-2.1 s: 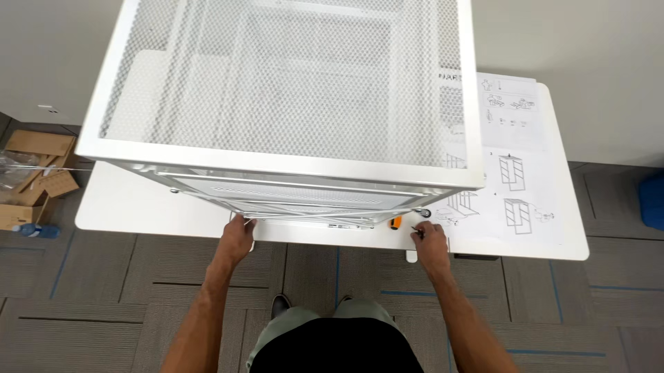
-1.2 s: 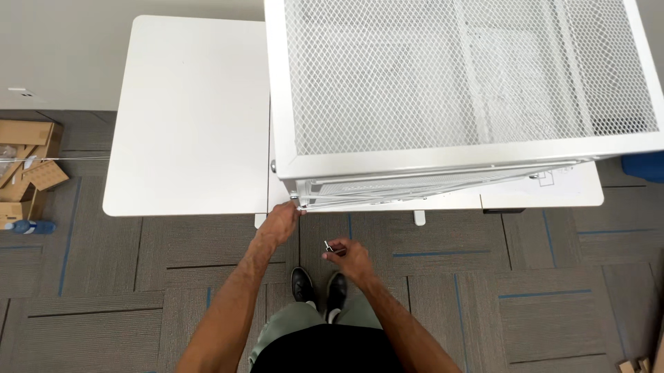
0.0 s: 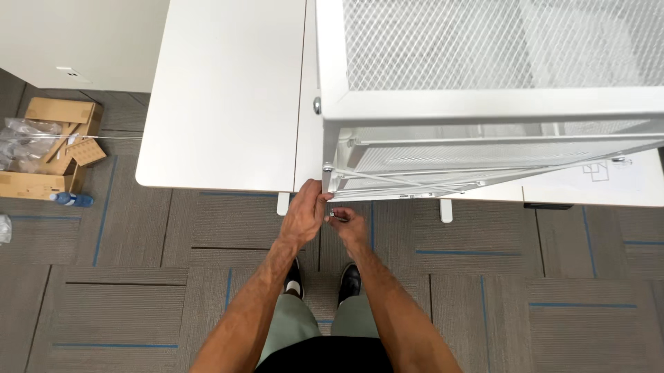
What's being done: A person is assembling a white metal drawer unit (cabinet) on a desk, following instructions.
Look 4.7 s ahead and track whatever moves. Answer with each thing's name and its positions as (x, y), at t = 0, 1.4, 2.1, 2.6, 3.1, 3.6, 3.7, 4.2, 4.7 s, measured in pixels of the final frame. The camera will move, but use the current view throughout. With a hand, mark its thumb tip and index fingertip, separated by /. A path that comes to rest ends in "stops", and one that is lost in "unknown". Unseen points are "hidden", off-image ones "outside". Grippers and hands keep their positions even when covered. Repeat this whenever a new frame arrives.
white metal mesh drawer unit: (477, 104) (468, 103) (471, 100) (472, 98) (472, 98) (473, 97) (474, 96) (457, 96) (448, 107)
right hand: (325, 216)/(334, 209) (316, 210)/(319, 204) (328, 211)/(328, 206) (328, 212)/(330, 205) (340, 209)/(325, 210) (326, 217)/(327, 209) (325, 218)/(327, 209) (319, 216)/(321, 210) (318, 213)/(325, 205)

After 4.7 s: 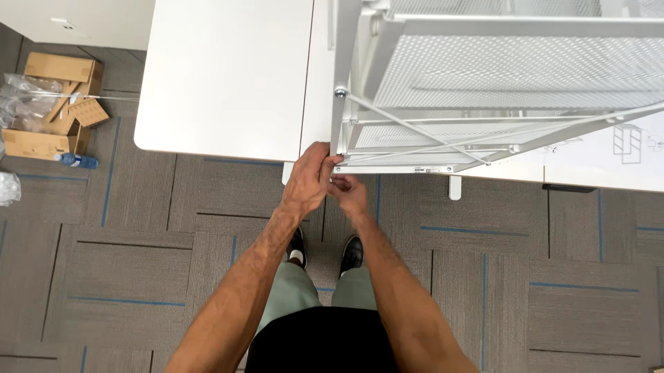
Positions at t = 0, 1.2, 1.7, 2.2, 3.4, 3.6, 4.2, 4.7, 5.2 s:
white metal mesh drawer unit: (477, 67) (453, 87) (455, 86) (457, 87) (463, 72) (464, 62) (485, 42) (464, 21) (448, 32)
small caster wheel: (336, 180) (341, 178) (343, 178) hidden hidden hidden hidden (337, 149) (337, 149)
small caster wheel: hidden hidden hidden hidden hidden hidden (521, 140) (521, 140) (506, 148)
left hand: (338, 157)/(336, 157) (339, 154)/(337, 150) (339, 154)/(338, 151) (339, 157)/(337, 154) (341, 152)/(337, 154) (341, 142)/(338, 144) (340, 119)/(338, 127) (348, 124)/(339, 119) (337, 128)/(332, 126)
right hand: (323, 184)/(332, 175) (327, 180)/(331, 169) (330, 180)/(335, 171) (335, 177)/(334, 175) (350, 156)/(344, 165) (350, 152)/(345, 163) (402, 159)/(391, 167) (492, 167)/(499, 167) (516, 144)/(513, 141)

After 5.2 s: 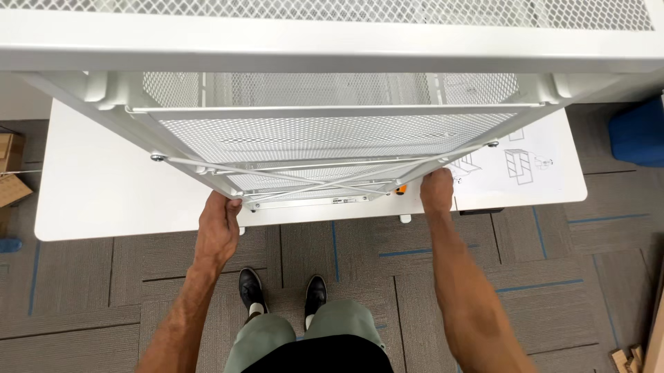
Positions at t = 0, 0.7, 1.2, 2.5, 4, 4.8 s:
white metal mesh drawer unit: (332, 93) (342, 87) (295, 113) (281, 119) (278, 106) (280, 115)
small caster wheel: (412, 185) (383, 208) (376, 197) (377, 204) stops
left hand: (237, 195)/(236, 191) (233, 196)/(238, 199) (312, 224)/(308, 219) (350, 204)/(348, 196) stops
right hand: (426, 177)/(424, 173) (374, 208)/(370, 199) (375, 198)/(371, 190) (369, 207)/(372, 200) (362, 204)/(365, 200) (363, 206)/(369, 201)

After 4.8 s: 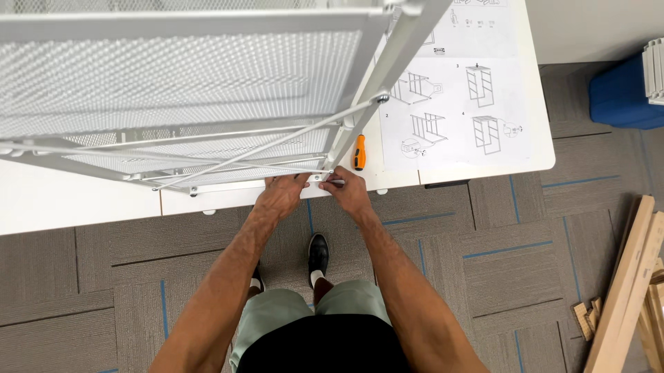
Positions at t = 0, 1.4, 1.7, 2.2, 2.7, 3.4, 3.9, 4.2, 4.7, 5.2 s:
white metal mesh drawer unit: (218, 88) (259, 41) (263, 46) (259, 44) (257, 26) (220, 4) (235, 13) (241, 17) (241, 15) (218, 10)
small caster wheel: (336, 182) (318, 181) stops
left hand: (307, 186)/(308, 176) (185, 186)/(180, 189) (184, 185)/(179, 186) (180, 184)/(177, 182) (186, 184)/(177, 181) (117, 172)/(104, 147) (133, 178)/(118, 151) (137, 172)/(128, 149) (134, 167)/(125, 150) (109, 170)/(89, 146)
right hand: (318, 186)/(326, 180) (330, 171)/(335, 162) (334, 169)/(335, 162) (333, 168)/(334, 158) (331, 168)/(337, 157) (346, 144)/(348, 121) (346, 152)/(353, 125) (347, 155)/(355, 126) (349, 148)/(353, 123) (343, 149)/(346, 119)

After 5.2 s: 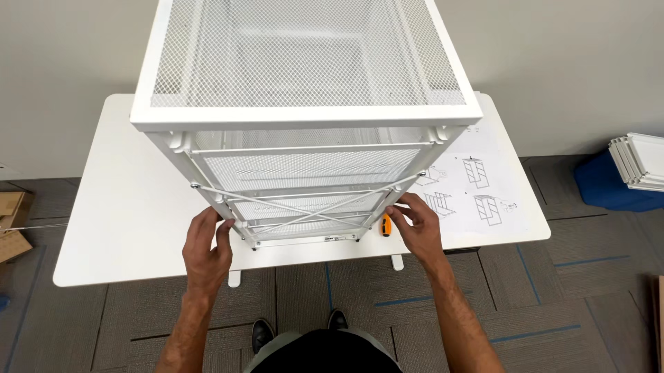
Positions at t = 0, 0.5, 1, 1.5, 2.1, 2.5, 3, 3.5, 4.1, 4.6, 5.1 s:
white metal mesh drawer unit: (308, 124) (299, 126) (294, 123) (295, 121) (294, 124) (295, 125) (296, 127) (295, 128) (295, 128) (297, 121) (302, 121)
right hand: (386, 210)/(388, 189) (382, 205)/(382, 190) (379, 206)/(383, 186) (381, 206)/(385, 183) (382, 205)/(386, 184) (383, 206)/(386, 186) (411, 196)/(412, 171) (384, 211)/(385, 197) (386, 208)/(385, 195) stops

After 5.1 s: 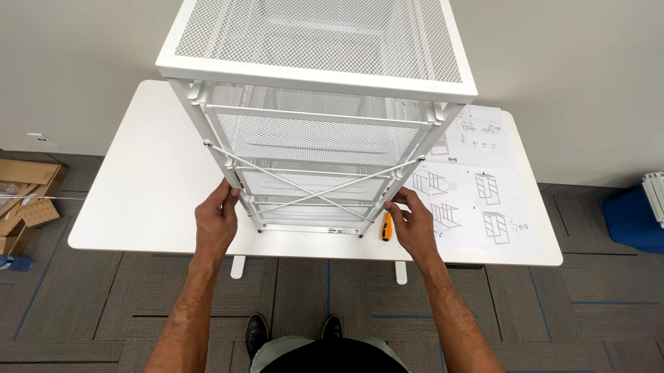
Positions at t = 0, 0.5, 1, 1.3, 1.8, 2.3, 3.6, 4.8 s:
white metal mesh drawer unit: (314, 112) (332, 112) (315, 102) (318, 101) (313, 104) (302, 104) (331, 93) (333, 89)
left hand: (233, 192)/(231, 173) (258, 207)/(257, 191) (290, 219)/(294, 211) (191, 121)/(169, 90) (204, 93)/(204, 81) (195, 114)/(194, 101) (239, 161)/(226, 155) (209, 72)/(225, 73)
right hand: (388, 204)/(392, 190) (401, 183)/(404, 170) (413, 151)/(419, 138) (358, 228)/(360, 217) (303, 235)/(314, 225) (324, 233)/(333, 219) (400, 172)/(408, 163) (295, 208)/(310, 196)

